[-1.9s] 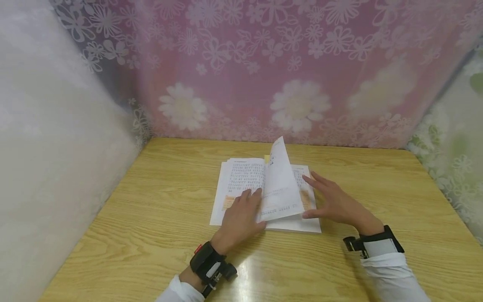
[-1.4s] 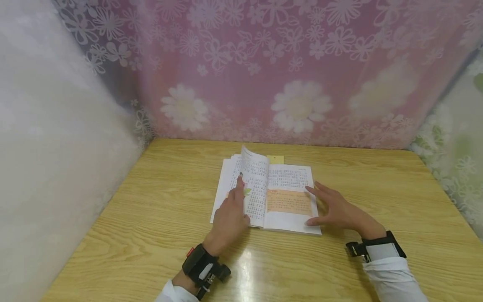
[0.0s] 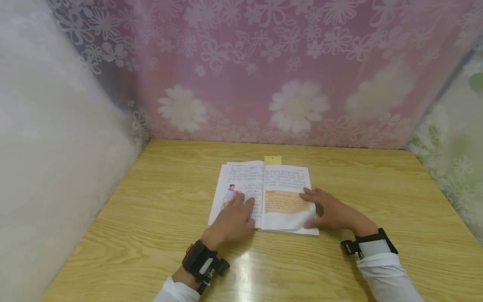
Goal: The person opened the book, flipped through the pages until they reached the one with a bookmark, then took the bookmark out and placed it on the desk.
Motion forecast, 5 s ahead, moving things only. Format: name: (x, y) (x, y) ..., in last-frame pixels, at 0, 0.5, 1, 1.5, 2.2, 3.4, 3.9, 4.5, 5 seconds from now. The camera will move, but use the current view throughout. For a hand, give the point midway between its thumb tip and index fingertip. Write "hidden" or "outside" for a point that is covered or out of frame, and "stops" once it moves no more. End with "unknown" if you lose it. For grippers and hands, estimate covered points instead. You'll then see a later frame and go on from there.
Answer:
left hand: (256, 209) (270, 213) (265, 209) (243, 194) (251, 198) (269, 198) (242, 191) (229, 187) (226, 188)
right hand: (305, 209) (304, 204) (303, 193) (306, 200) (306, 209) (299, 193) (303, 191) (305, 197) (304, 199)

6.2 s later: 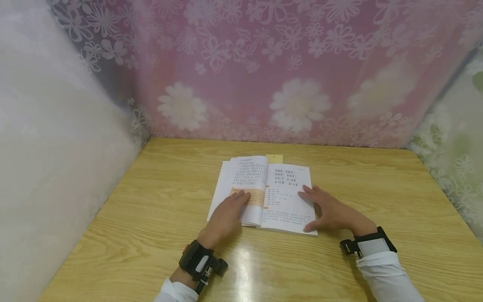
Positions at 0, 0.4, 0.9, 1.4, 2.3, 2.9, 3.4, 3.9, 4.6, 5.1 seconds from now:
left hand: (247, 203) (260, 207) (271, 214) (260, 201) (244, 199) (256, 204) (271, 208) (267, 203) (238, 194) (238, 196)
right hand: (304, 210) (303, 207) (300, 197) (300, 188) (305, 208) (304, 206) (303, 201) (301, 192) (302, 196) (303, 208)

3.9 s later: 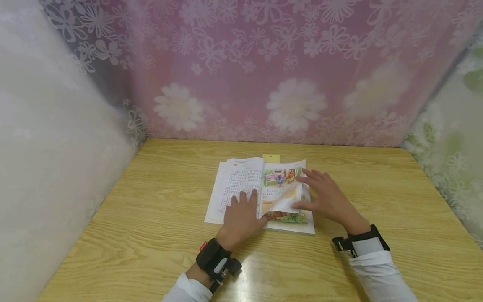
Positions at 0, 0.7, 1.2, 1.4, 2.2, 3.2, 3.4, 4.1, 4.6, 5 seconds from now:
left hand: (265, 203) (236, 194) (235, 196) (240, 198) (263, 214) (249, 197) (239, 196) (240, 199) (245, 201) (247, 203)
right hand: (298, 191) (299, 195) (300, 208) (300, 208) (298, 199) (298, 194) (299, 199) (302, 209) stops

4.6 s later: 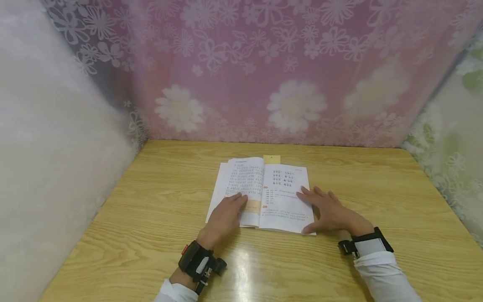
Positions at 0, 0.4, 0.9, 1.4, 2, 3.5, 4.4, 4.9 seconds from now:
left hand: (247, 202) (249, 204) (266, 210) (261, 206) (247, 199) (252, 207) (258, 207) (267, 216)
right hand: (302, 211) (302, 208) (300, 199) (297, 192) (306, 186) (303, 210) (301, 208) (302, 202)

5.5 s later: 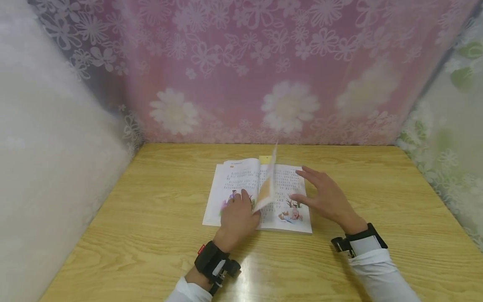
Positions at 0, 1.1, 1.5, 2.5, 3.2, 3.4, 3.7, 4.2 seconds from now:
left hand: (254, 203) (234, 197) (241, 202) (265, 213) (254, 207) (247, 200) (231, 199) (231, 199)
right hand: (297, 186) (299, 208) (298, 206) (291, 195) (294, 189) (296, 191) (297, 195) (295, 213)

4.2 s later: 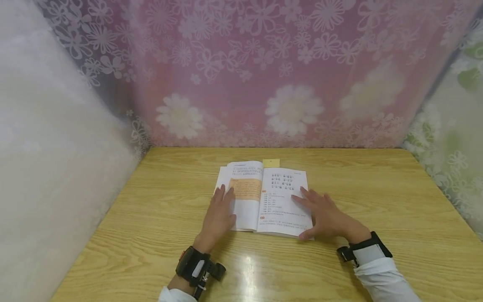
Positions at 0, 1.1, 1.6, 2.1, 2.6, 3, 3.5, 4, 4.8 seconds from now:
left hand: (235, 201) (248, 205) (249, 207) (248, 207) (265, 211) (264, 212) (269, 210) (263, 205) (235, 198)
right hand: (298, 216) (301, 208) (303, 211) (300, 211) (300, 209) (300, 209) (300, 204) (292, 192) (298, 204)

